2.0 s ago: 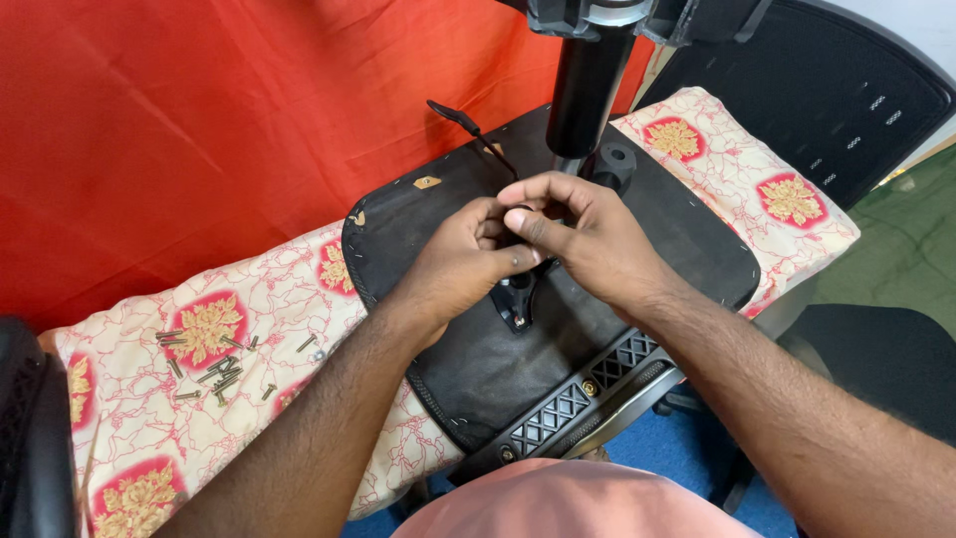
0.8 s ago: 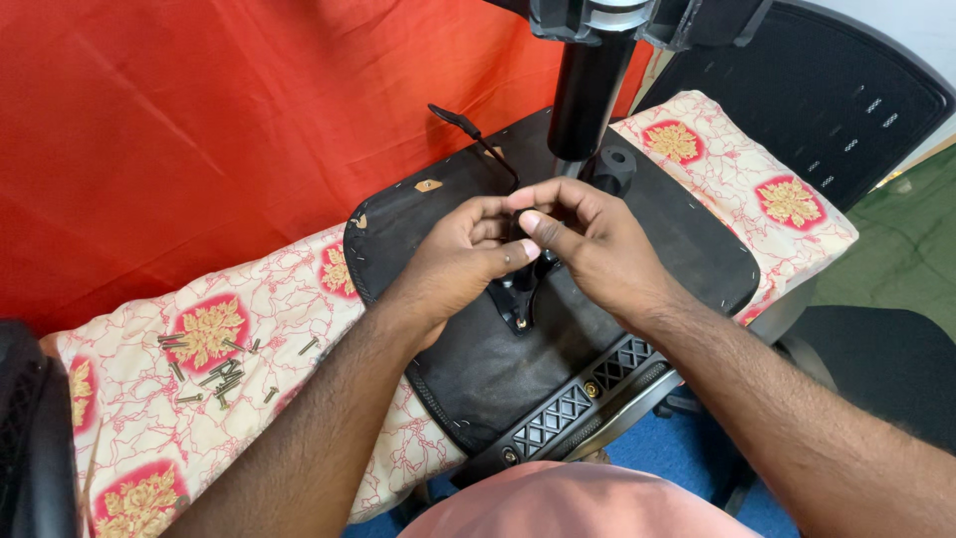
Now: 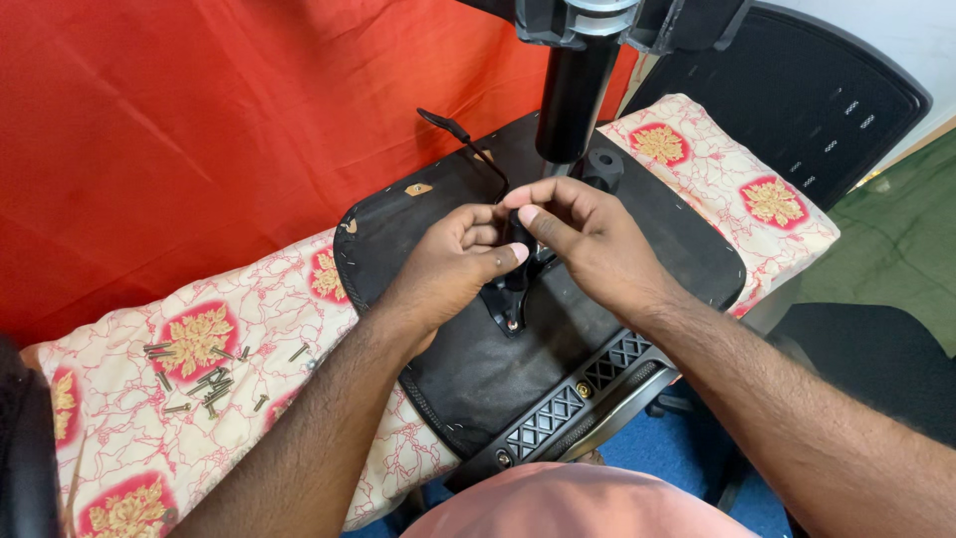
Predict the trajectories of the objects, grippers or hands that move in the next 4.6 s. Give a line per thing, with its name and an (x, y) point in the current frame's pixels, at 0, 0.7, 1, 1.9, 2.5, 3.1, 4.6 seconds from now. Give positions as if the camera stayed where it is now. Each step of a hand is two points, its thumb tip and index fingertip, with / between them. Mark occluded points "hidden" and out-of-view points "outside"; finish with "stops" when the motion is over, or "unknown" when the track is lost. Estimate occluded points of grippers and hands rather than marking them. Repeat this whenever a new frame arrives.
right hand: (525, 214)/(512, 207) (515, 226)/(508, 216) (528, 211)/(514, 195) (514, 223)/(508, 211) (514, 227)/(509, 213) (517, 222)/(510, 214) (507, 236)/(502, 219)

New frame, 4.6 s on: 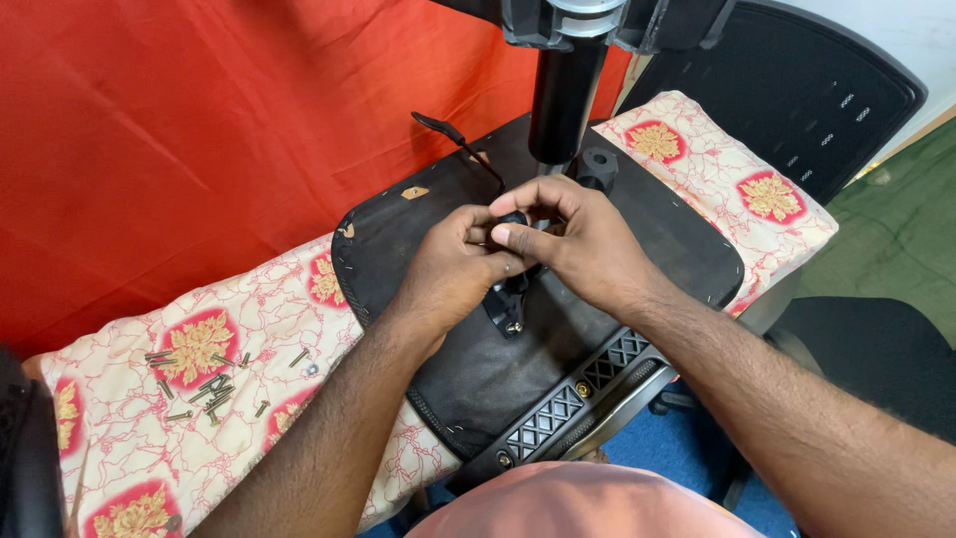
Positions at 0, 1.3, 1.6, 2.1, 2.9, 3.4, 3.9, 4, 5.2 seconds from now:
black-handled screwdriver: (514, 273) (548, 257) (551, 268) (572, 251) (629, 264) (705, 225) (683, 184) (681, 184) (675, 169)
small metal screw: (512, 326) (503, 324) (503, 331) (485, 338) (457, 348) stops
left hand: (523, 255)/(516, 218) (504, 338)/(502, 313) (508, 338)/(503, 325) (477, 349)/(464, 330) (535, 351)/(524, 330) (606, 356)/(591, 339) (609, 301)/(598, 292) (610, 289)/(600, 279) (666, 169)/(650, 161)
right hand: (503, 233)/(499, 217) (564, 231)/(557, 211) (550, 263)/(558, 223) (576, 239)/(592, 201) (637, 250)/(654, 211) (707, 210)/(730, 166) (688, 166)/(713, 125) (686, 166)/(711, 126) (679, 147)/(672, 109)

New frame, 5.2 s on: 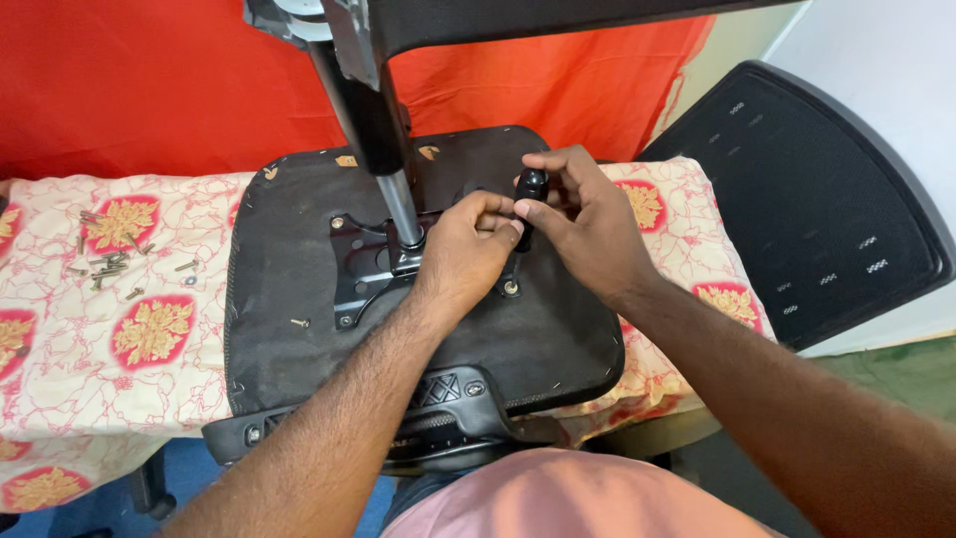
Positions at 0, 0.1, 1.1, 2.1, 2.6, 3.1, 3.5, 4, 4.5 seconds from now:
black-handled screwdriver: (524, 230) (525, 227) (528, 225) (518, 234) (517, 239) (516, 238) (504, 236) (507, 228) (513, 239)
left hand: (519, 227)/(515, 213) (519, 226)/(515, 212) (521, 214)/(527, 203) (520, 227)/(523, 204) (532, 226)/(525, 180) (533, 231)/(526, 205) (520, 225)/(530, 174) (527, 231)/(525, 201) (531, 225)/(521, 205)
right hand: (523, 208)/(529, 165) (523, 206)/(528, 163) (513, 200)/(547, 166) (517, 215)/(513, 176) (528, 194)/(527, 177) (518, 198)/(514, 184) (517, 195)/(505, 181) (506, 197)/(502, 176) (520, 190)/(512, 183)

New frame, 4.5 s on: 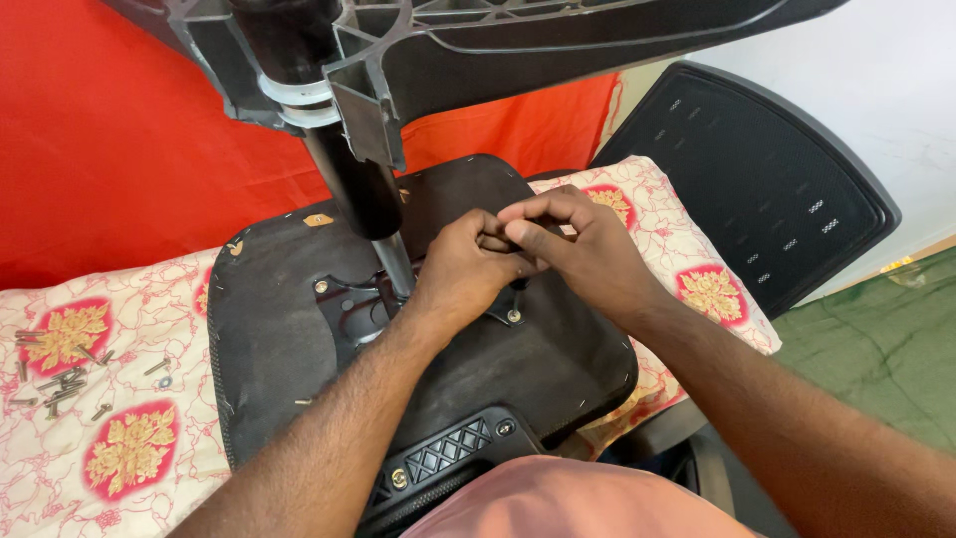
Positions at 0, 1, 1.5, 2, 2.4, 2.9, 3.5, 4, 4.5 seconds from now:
left hand: (533, 258)/(516, 239) (534, 258)/(526, 245) (525, 267)/(498, 248) (526, 251)/(526, 226) (535, 250)/(534, 220) (533, 251)/(527, 224) stops
right hand: (519, 228)/(508, 221) (524, 226)/(508, 218) (506, 235)/(504, 222) (536, 214)/(515, 212) (536, 209)/(509, 211) (528, 213)/(510, 209) (535, 211)/(511, 212) (522, 224)/(510, 207) (522, 223)/(509, 207)

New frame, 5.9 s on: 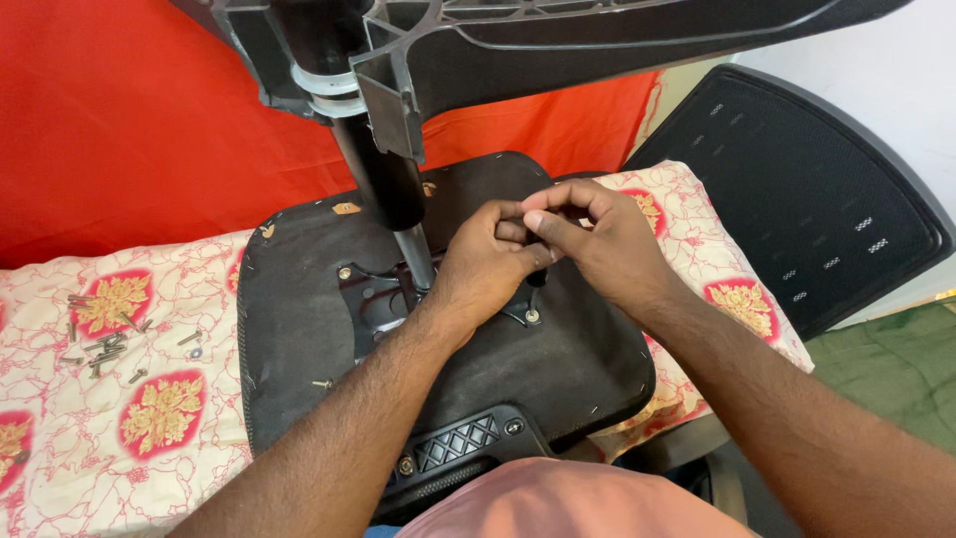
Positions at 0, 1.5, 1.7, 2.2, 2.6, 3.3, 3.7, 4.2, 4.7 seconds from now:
right hand: (539, 218)/(530, 210) (552, 205)/(539, 206) (542, 218)/(537, 210) (545, 214)/(538, 205) (556, 201)/(542, 201) (547, 214)/(536, 205) (552, 198)/(543, 191) (549, 210)/(541, 194) (546, 206)/(537, 195)

